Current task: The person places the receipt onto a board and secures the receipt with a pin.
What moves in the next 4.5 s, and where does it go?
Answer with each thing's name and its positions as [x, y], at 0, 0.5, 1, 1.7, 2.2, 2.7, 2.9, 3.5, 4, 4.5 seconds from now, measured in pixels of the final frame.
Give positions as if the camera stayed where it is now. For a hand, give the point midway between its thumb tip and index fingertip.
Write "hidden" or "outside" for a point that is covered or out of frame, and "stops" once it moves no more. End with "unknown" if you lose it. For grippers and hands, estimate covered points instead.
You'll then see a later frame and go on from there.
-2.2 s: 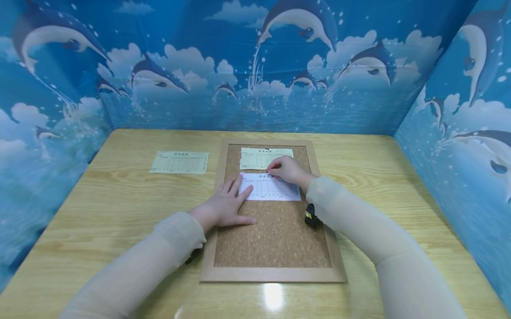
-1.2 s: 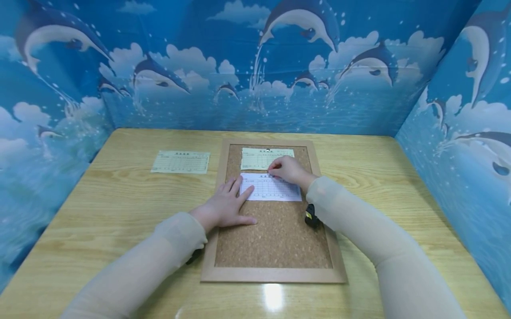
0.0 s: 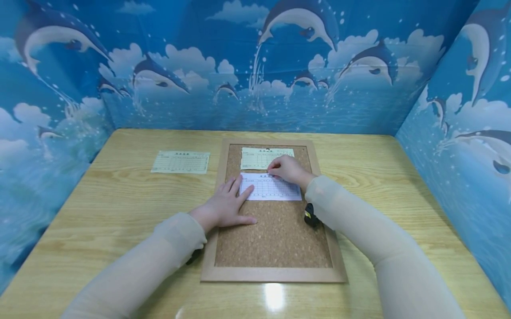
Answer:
right hand: [267, 172] [267, 172] [269, 168] [267, 178] stops

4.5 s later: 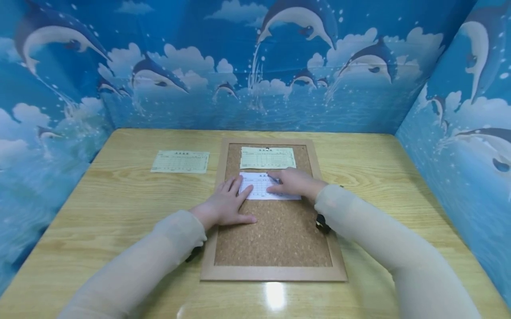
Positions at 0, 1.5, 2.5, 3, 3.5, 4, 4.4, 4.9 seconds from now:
right hand: [266, 181] [267, 182] [273, 185] [268, 187] [265, 188] [260, 189] [250, 188] [238, 183]

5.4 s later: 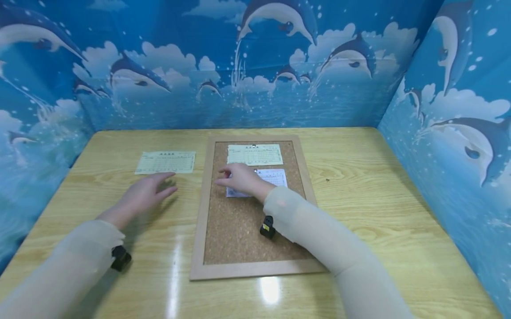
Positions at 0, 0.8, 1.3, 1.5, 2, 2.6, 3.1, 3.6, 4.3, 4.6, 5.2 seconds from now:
left hand: [174, 180] [173, 176] [166, 173] [163, 170] [152, 165] [143, 166] [142, 164] [144, 164] [146, 168] [147, 169] [147, 172]
right hand: [215, 177] [198, 169] [187, 167] [184, 168] [185, 166] [190, 160] [189, 163] [190, 169] [194, 166] [195, 167] [189, 165]

